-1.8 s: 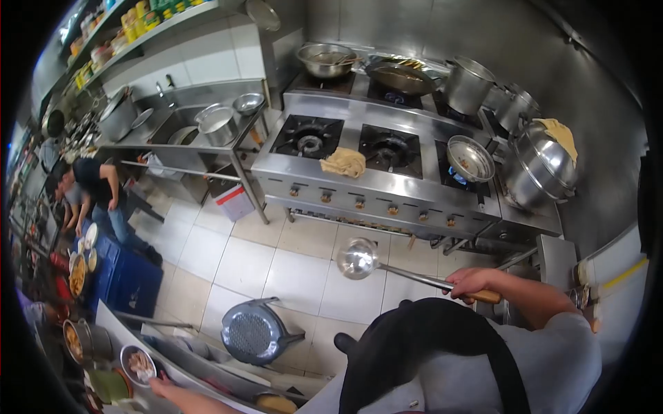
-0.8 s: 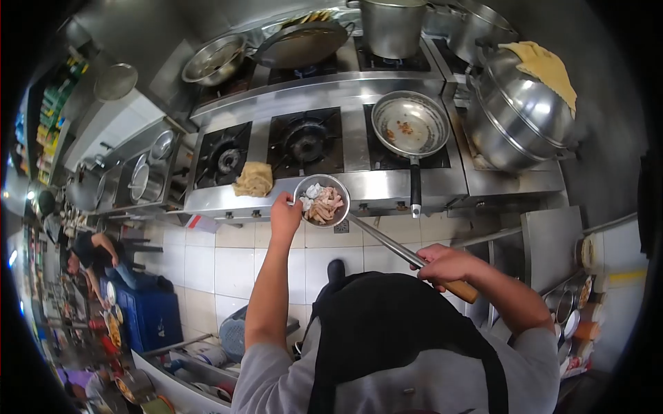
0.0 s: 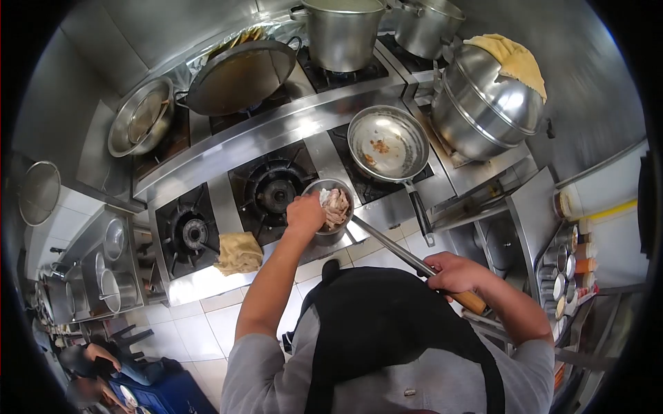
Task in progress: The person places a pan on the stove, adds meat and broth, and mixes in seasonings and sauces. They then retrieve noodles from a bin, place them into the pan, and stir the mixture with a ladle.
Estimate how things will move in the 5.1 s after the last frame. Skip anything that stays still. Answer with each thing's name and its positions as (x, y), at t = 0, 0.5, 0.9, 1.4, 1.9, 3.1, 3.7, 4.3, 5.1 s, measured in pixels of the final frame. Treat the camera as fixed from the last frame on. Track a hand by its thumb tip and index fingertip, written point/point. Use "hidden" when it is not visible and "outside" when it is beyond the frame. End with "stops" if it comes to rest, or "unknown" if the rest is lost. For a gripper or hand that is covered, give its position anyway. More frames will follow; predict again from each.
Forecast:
steel ladle with wooden handle: (387, 243) (362, 236) (348, 232) (354, 228) (368, 223) (403, 219) (469, 235) (462, 231) (480, 187)
small steel bowl: (327, 206) (298, 196) (282, 194) (293, 181) (315, 167) (339, 172) (426, 195) (432, 184) (424, 134)
white floured food pieces: (325, 197) (311, 187) (299, 179) (234, 87) (234, 81) (236, 90) stops
sliced meat pieces: (336, 208) (312, 200) (297, 199) (307, 191) (327, 183) (347, 173) (418, 176) (423, 175) (395, 137)
left hand: (316, 208)/(315, 201) (304, 199)/(301, 192) (284, 183)/(284, 176) (220, 85)/(222, 82) (223, 77)/(224, 75) (295, 283)/(299, 286) (331, 255)/(334, 254) (326, 254)/(334, 256) (395, 136)/(391, 135)
right hand: (430, 286)/(430, 284) (407, 284)/(403, 281) (394, 283)/(394, 281) (398, 284)/(395, 279) (408, 287)/(408, 283) (455, 275)/(443, 266) (501, 282)/(493, 272) (487, 280)/(479, 272) (498, 227)/(497, 219)

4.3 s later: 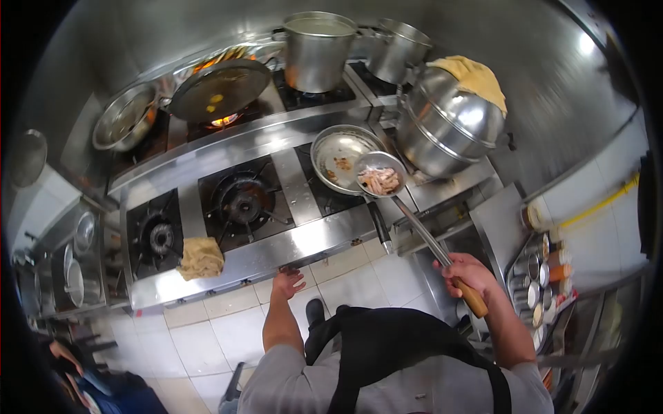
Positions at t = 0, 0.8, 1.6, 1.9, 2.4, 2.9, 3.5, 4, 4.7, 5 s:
steel ladle with wooden handle: (416, 227) (436, 191) (426, 171) (421, 191) (406, 203) (417, 211) (409, 166) (413, 169) (409, 184) (419, 179)
small steel bowl: (379, 175) (371, 144) (360, 122) (328, 174) outside hidden hidden hidden hidden hidden
crumpled yellow cloth: (201, 258) (201, 258) (201, 258) (201, 258) (201, 258) (201, 258) (201, 258) (201, 258) (238, 248) (239, 253)
sliced meat pieces: (379, 180) (355, 151) (357, 174) stops
left hand: (287, 266)/(295, 268) (353, 146)/(349, 144) (348, 128)/(342, 126) (324, 198)/(323, 192) outside outside (341, 326)/(336, 327) (251, 292)/(235, 289) (245, 252)/(238, 250) (326, 249)/(321, 241)
right hand: (446, 274)/(438, 267) (457, 229)/(457, 223) (449, 205)/(446, 197) (451, 215)/(445, 205) (439, 227)/(432, 214) (439, 234)/(438, 226) (439, 194)/(436, 186) (464, 199)/(458, 190) (440, 220)/(441, 210) (476, 218)/(473, 207)

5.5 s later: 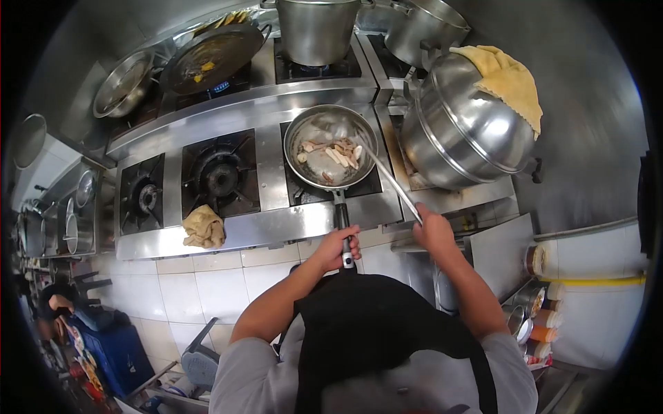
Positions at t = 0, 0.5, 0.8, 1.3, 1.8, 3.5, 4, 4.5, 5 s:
steel ladle with wooden handle: (381, 172) (380, 186) (373, 200) (374, 182) (387, 157) hidden outside (413, 22) (393, 156)
left hand: (356, 226)/(356, 234) (337, 233)/(338, 240) (336, 232)/(334, 239) (331, 231)/(330, 240) (332, 231)/(327, 239) unknown
right hand: (418, 227)/(418, 213) (415, 248)/(417, 232) (403, 260)/(406, 246) (402, 247)/(406, 231) (403, 248)/(404, 241) unknown

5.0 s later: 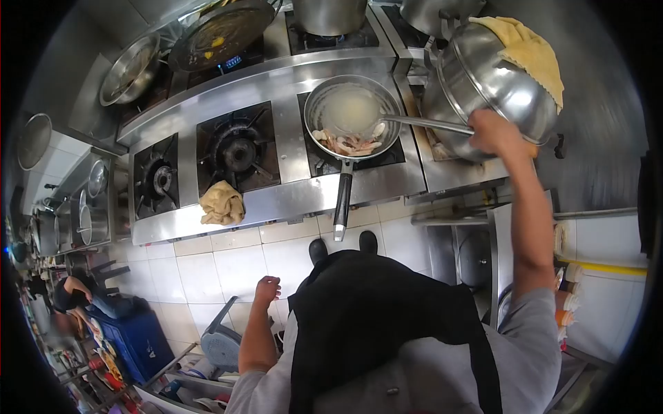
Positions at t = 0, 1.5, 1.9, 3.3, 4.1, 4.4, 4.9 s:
steel ladle with wooden handle: (420, 122) outside outside outside (417, 122) (414, 147) (460, 286)
crumpled yellow cloth: (222, 203) (222, 203) (222, 203) (222, 203) (222, 203) (226, 201) (238, 209)
left hand: (278, 279)/(278, 280) (276, 276)/(278, 279) (280, 284)/(282, 287) (267, 273)/(270, 276) (231, 238)/(222, 229) (231, 207)/(221, 197) (372, 272)/(377, 259)
right hand: (478, 137)/(476, 128) outside outside outside (458, 163)/(464, 158) (438, 203)/(447, 203) (458, 335)/(459, 331)

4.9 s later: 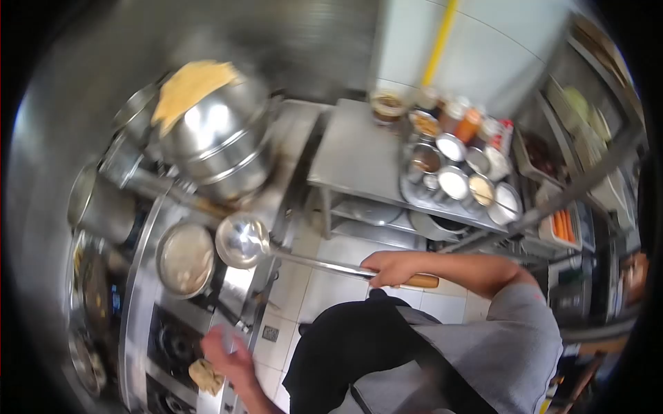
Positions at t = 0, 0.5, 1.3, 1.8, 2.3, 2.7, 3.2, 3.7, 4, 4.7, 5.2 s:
steel ladle with wooden handle: (316, 264) (384, 230) (462, 197) (495, 173) (495, 164) (470, 181) (465, 186) (468, 183) (475, 181) (477, 178) (476, 171)
small metal spoon: hidden (480, 194) (485, 205) (485, 197) (486, 198) (464, 180) (467, 182) (464, 187) (462, 187) stops
left hand: (237, 335)/(226, 328) (394, 221)/(391, 220) (444, 171)/(452, 178) (484, 144)/(488, 152) (484, 137)/(488, 147) (454, 155)/(461, 163) (448, 168)/(456, 173) (452, 164)/(456, 169) (462, 161)/(466, 168) (464, 158)/(467, 164) (460, 147)/(463, 153)
right hand: (370, 282)/(372, 277) (500, 206)/(499, 197) (509, 216)/(509, 214) (512, 202)/(510, 203) (507, 200)/(508, 198) (494, 187)/(494, 186) (493, 187)/(493, 185) (491, 192)/(492, 190) (491, 191)/(491, 193) (493, 187)/(492, 188) (495, 172)/(495, 172)

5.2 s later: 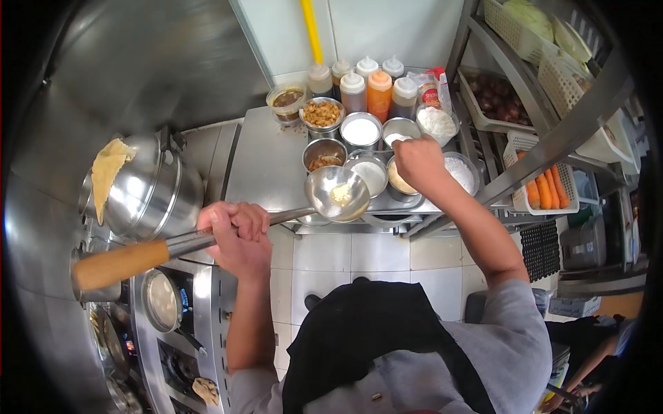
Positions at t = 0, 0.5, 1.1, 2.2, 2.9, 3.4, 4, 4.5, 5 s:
steel ladle with wooden handle: (267, 220) (258, 233) (262, 220) (419, 354) (434, 351) (423, 317) (320, 318) (292, 327) (277, 336)
squeeze bottle of dark sauce: (321, 81) (321, 81) (321, 81) hidden hidden (239, 182) (253, 314) (224, 300) (228, 275)
small metal spoon: (376, 175) (369, 174) (376, 171) (407, 175) stops
left hand: (210, 212)/(230, 211) (202, 232)/(221, 229) (215, 209)/(231, 209) (367, 58)/(361, 34) (336, 35)/(328, 20) (247, 193)/(238, 163) (264, 320)/(255, 306) (232, 308)/(226, 296) (231, 295)/(231, 282)
right hand: (400, 157)/(402, 157) (391, 175)/(392, 175) (400, 175)/(402, 175) (421, 344)/(419, 350) (399, 358)/(400, 361) (418, 357)/(419, 356) (347, 339)/(350, 337) (311, 349)/(315, 346) (294, 358)/(298, 354)

